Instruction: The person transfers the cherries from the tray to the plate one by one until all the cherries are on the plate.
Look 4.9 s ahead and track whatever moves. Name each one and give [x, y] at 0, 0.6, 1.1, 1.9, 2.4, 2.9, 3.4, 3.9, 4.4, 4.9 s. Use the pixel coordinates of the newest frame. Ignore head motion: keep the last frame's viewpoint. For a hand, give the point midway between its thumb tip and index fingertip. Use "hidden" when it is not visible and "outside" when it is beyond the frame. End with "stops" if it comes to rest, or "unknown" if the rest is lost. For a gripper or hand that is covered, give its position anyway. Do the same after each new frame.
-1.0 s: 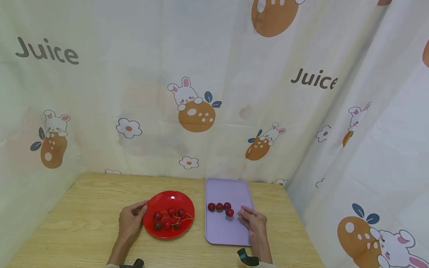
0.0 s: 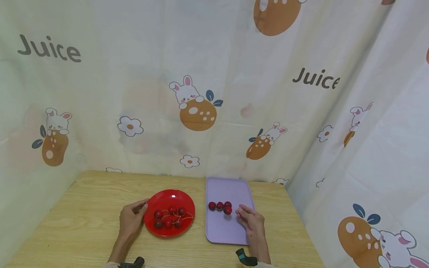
dark red cherry: [227, 211] [225, 209] [224, 209] [220, 209] [217, 208] [212, 207] [211, 207] [209, 207] [207, 207] [203, 207]
right hand: [245, 204] [243, 203] [240, 202] [237, 203] [233, 201] [230, 201] [228, 201] [227, 201] [226, 201] [222, 201]

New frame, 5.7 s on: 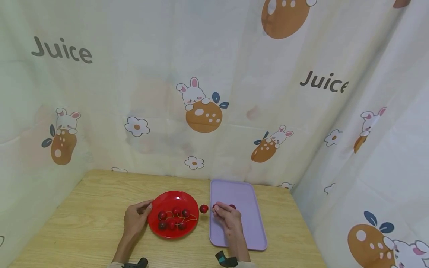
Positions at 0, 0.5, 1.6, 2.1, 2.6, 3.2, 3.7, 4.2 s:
dark red cherry: [204, 209] [201, 210] [195, 208] [193, 206] [191, 205] [189, 206] stops
right hand: [222, 203] [219, 203] [214, 200] [212, 199] [209, 198] [207, 198] [205, 199] [205, 201]

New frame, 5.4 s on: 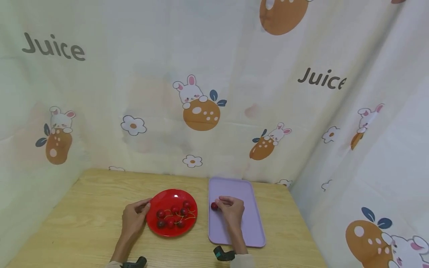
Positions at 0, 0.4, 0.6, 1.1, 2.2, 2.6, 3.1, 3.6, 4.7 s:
dark red cherry: [230, 207] [230, 207] [230, 207] [230, 207] [230, 207] [230, 205] [232, 203] [231, 202] [225, 199]
right hand: [225, 197] [238, 197] [241, 199] [240, 205] [236, 210] [240, 209] [241, 208] [240, 205] [235, 202]

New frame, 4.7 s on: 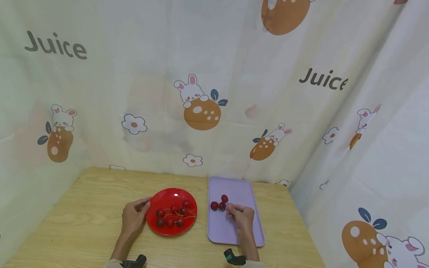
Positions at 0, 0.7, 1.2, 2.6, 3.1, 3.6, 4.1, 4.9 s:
dark red cherry: [225, 198] [222, 197] [219, 197] [210, 199] [206, 199] [203, 199] [199, 198] [192, 200]
right hand: [235, 202] [232, 201] [229, 200] [220, 202] [217, 202] [215, 202] [211, 201] [205, 203]

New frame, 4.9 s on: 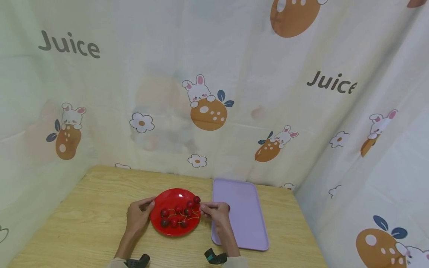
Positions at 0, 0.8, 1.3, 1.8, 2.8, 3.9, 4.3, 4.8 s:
dark red cherry: [196, 199] [191, 200] [188, 200] [185, 200] stops
right hand: [208, 203] [203, 203] [200, 202] [197, 200] [194, 200] [193, 200] [192, 201] [196, 196]

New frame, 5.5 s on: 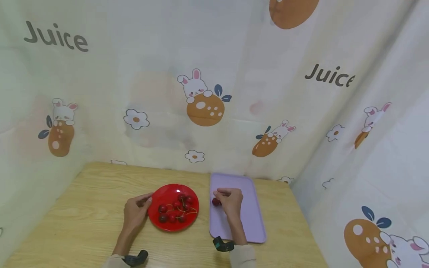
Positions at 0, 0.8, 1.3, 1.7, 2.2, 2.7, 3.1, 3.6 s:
right hand: [223, 189] [236, 192] [234, 198] [232, 201] stops

